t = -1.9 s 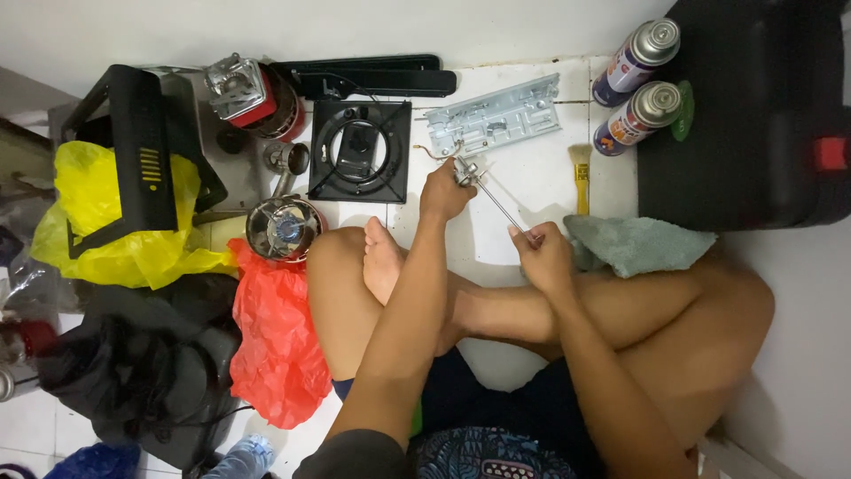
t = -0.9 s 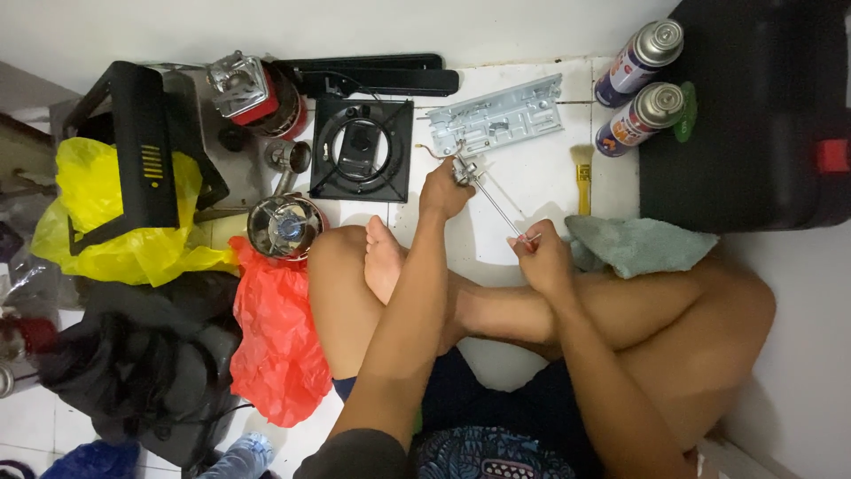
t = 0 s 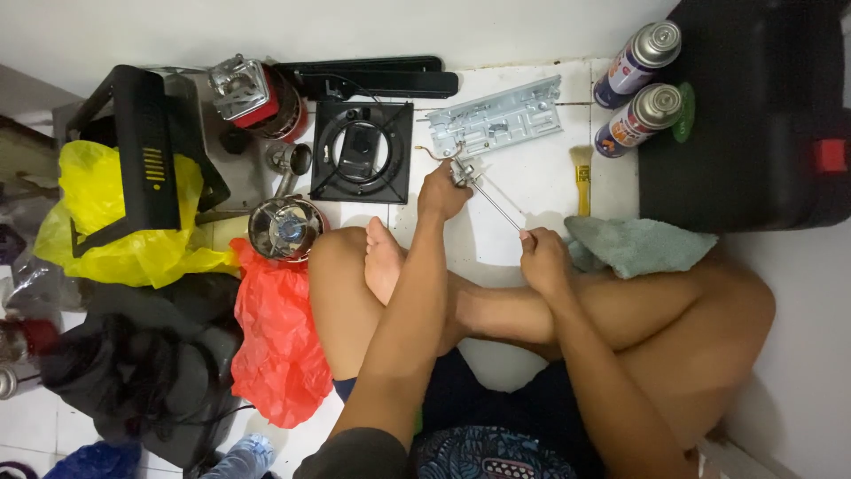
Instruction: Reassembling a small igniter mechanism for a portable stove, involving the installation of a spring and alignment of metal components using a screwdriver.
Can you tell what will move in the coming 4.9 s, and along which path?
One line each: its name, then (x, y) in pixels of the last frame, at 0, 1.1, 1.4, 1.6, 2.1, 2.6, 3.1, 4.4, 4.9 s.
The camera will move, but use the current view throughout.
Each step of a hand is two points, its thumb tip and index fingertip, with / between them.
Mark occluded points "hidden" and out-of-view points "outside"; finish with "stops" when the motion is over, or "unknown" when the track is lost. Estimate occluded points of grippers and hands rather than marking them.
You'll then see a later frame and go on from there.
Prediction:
small silver metal igniter valve assembly: (463, 172) (466, 166) (466, 164) (466, 165) (462, 164) (428, 160) (446, 165) (466, 169) (469, 173)
left hand: (466, 191)/(457, 170) (483, 182)/(472, 163) (483, 179)/(471, 162) (481, 176)/(471, 170) (479, 177)/(470, 172) (445, 163)/(434, 159) (464, 174)/(453, 171) (476, 189)/(470, 173) (468, 190)/(463, 166)
right hand: (526, 231)/(526, 238) (509, 243)/(527, 245) (529, 233)/(525, 246) (517, 238)/(527, 245) (517, 235)/(529, 240) (521, 239)/(527, 243) (523, 240)/(530, 244) (523, 236)/(514, 248) (530, 231)/(518, 247)

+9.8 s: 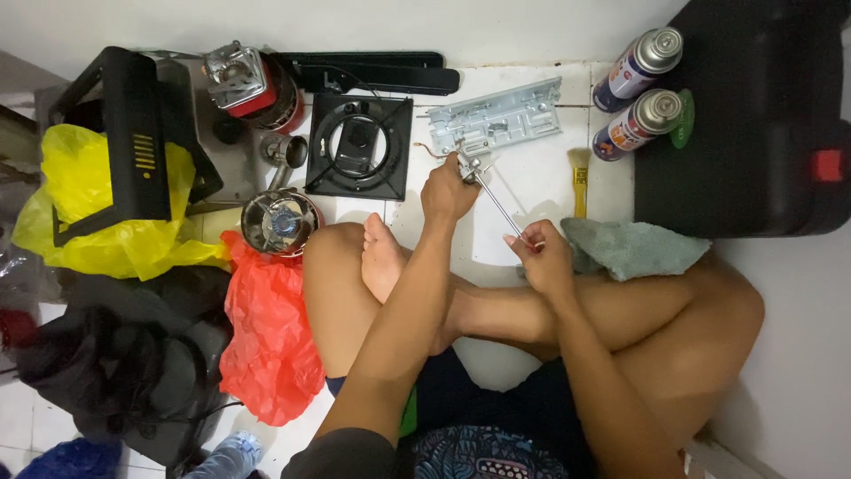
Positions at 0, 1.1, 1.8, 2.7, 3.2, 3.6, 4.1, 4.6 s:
small silver metal igniter valve assembly: (469, 168) (465, 165) (464, 166) (464, 166) (463, 167) (458, 164) (449, 158) (451, 161)
left hand: (474, 184)/(463, 169) (470, 180)/(461, 169) (469, 180)/(462, 169) (470, 180)/(462, 167) (468, 182)/(459, 169) (462, 179)/(452, 165) (452, 176)/(443, 164) (454, 178)/(446, 168)

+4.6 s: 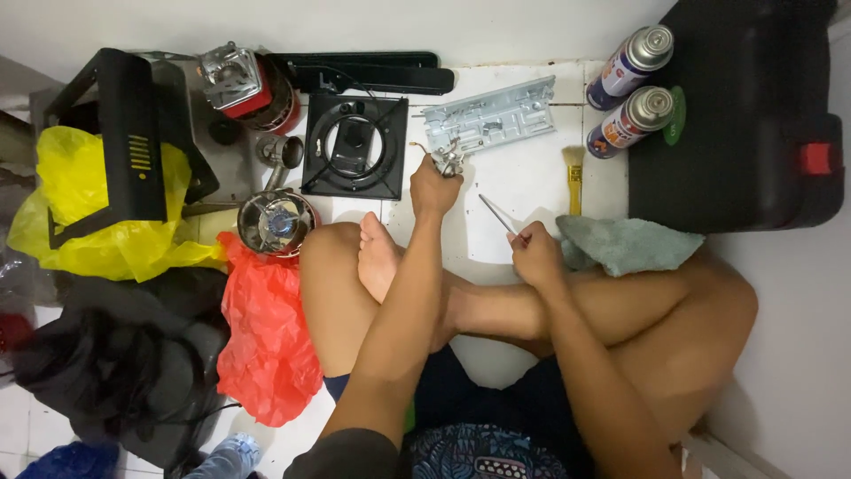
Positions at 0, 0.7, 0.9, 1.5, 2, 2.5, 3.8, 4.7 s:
long screwdriver with red handle: (513, 233) (512, 216) stops
left hand: (452, 178)/(444, 168) (471, 174)/(453, 165) (471, 172)/(452, 162) (473, 169)/(457, 155) (468, 167)/(445, 145) (450, 153)/(458, 151) (471, 183)/(458, 162) (474, 169)/(456, 152)
right hand: (512, 237)/(521, 241) (517, 221)/(521, 228) stops

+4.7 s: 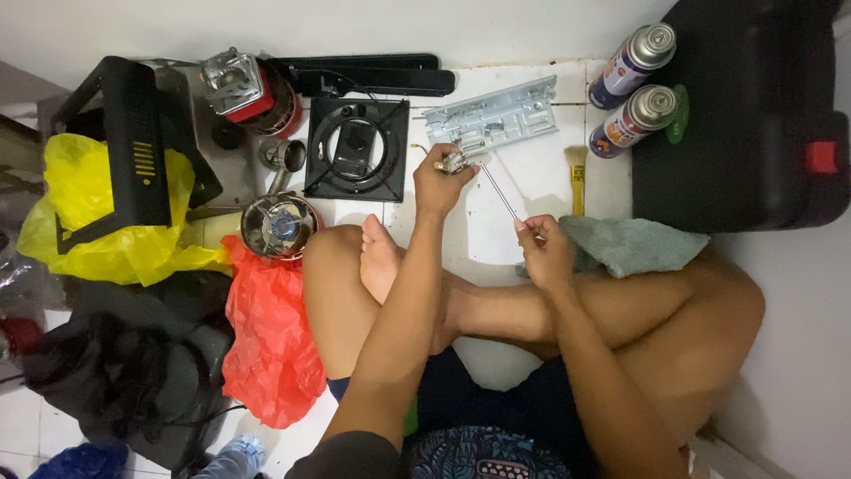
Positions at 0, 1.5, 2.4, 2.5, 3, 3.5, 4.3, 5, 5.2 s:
small silver metal igniter valve assembly: (453, 162) (456, 162) (457, 163) (457, 163) (457, 163) (463, 170) (460, 170) (461, 181) (464, 171)
long screwdriver with red handle: (513, 214) (512, 215) (512, 217) (511, 217) (511, 219) (512, 227) (502, 230) (503, 235) (510, 226)
left hand: (476, 171)/(459, 154) (475, 174)/(466, 150) (471, 179)/(471, 157) (471, 181)/(472, 158) (472, 181)/(471, 159) (468, 187)/(475, 164) (463, 188)/(472, 171) (461, 201)/(462, 187) (470, 191)/(473, 175)
right hand: (520, 223)/(524, 231) (523, 225)/(517, 234) (525, 229)/(515, 236) (526, 228)/(516, 236) (526, 228)/(515, 236) (530, 228)/(515, 249) (512, 237)/(504, 266) (512, 243)/(516, 259) (506, 240)/(524, 244)

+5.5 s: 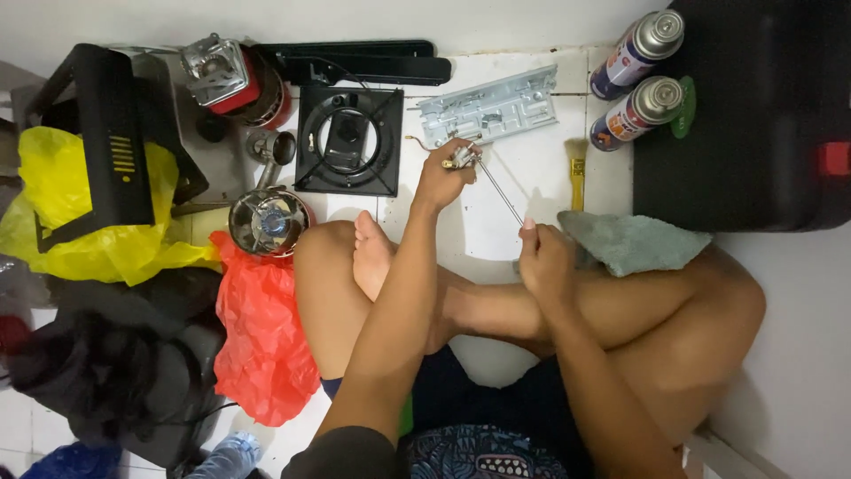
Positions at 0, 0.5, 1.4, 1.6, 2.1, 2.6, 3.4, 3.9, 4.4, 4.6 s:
right hand: (530, 220)/(523, 237) (520, 224)/(539, 225) (530, 217)/(518, 240) (529, 218)/(526, 236) (531, 216)/(521, 235) (514, 220)/(523, 231) (514, 228)/(512, 239) stops

